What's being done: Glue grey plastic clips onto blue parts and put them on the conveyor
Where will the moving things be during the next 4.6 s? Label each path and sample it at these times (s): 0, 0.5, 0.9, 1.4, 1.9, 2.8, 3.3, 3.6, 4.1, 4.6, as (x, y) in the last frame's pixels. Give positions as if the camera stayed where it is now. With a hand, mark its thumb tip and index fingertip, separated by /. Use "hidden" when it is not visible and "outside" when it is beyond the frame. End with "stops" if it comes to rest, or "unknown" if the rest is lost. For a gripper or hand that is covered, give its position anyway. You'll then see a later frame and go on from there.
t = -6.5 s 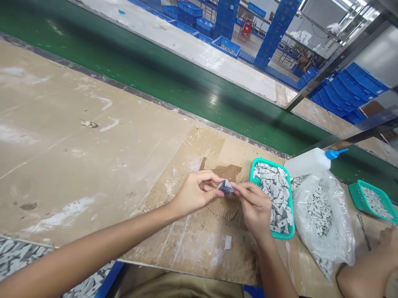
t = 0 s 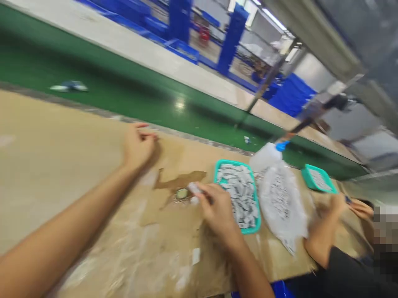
blue plastic part: (247, 140) (247, 140) (247, 140) (247, 140) (247, 140) (203, 124) (174, 160) (184, 177) (186, 189) (185, 191)
grey plastic clip: (194, 189) (181, 194) (177, 196) (175, 196) (174, 195) (182, 190) (202, 180) (204, 181) (196, 186) (190, 187)
right hand: (196, 193)/(190, 186) (186, 199)/(179, 194) (184, 201)/(175, 197) (181, 202)/(174, 198) (181, 202)/(172, 196) (192, 200)/(183, 192) (204, 185)/(200, 178) (209, 187)/(203, 176) (206, 190)/(195, 182) (204, 196)/(188, 187)

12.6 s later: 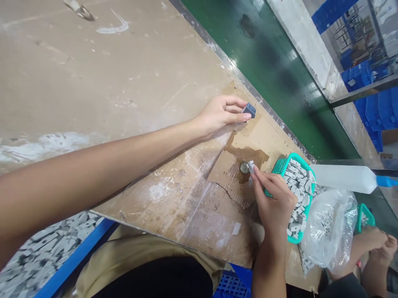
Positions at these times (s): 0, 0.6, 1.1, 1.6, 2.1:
blue plastic part: (249, 110) (264, 168) (265, 174) (264, 174) (268, 163)
grey plastic clip: (251, 167) (279, 175) (273, 175) (270, 174) (270, 165)
left hand: (253, 118)/(249, 110) (262, 174)/(266, 169) (262, 178)/(267, 174) (265, 180)/(266, 178) (269, 170)/(273, 157)
right hand: (256, 177)/(252, 168) (283, 187)/(292, 178) (279, 187)/(285, 177) (275, 186)/(279, 175) (278, 184)/(286, 164)

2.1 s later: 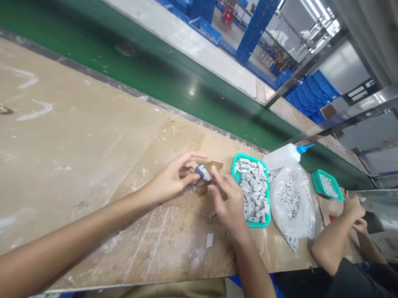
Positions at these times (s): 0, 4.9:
left hand: (205, 177)/(207, 166) (197, 123)/(195, 119)
right hand: (217, 185)/(213, 167) (238, 182)/(233, 178)

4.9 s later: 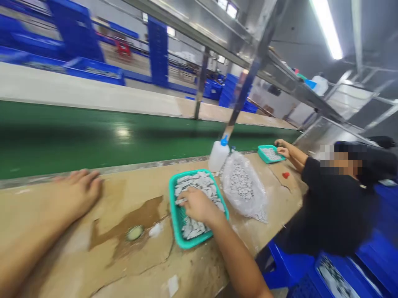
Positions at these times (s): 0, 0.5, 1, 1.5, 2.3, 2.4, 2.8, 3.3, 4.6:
grey plastic clip: (181, 201) (183, 202) (186, 191) (127, 234) (124, 240) (123, 240) (120, 243) (126, 235) (122, 228)
blue plastic part: hidden hidden hidden hidden (185, 158) (185, 158) (185, 158) (185, 158) (81, 230)
left hand: (100, 178)/(101, 173) (97, 182)/(98, 176) (96, 182)/(100, 176) (92, 183)/(98, 176) (88, 181)/(99, 181) (91, 181)/(100, 181) (94, 183)/(102, 179) (142, 161)/(141, 155) (101, 230)/(96, 225)
right hand: (183, 205)/(177, 204) (184, 204)/(177, 205) (187, 194)/(180, 191) (129, 237)/(127, 233) (134, 242)/(125, 243) (133, 242)/(125, 243) (130, 244)/(122, 245) (137, 237)/(122, 239) (138, 229)/(119, 226)

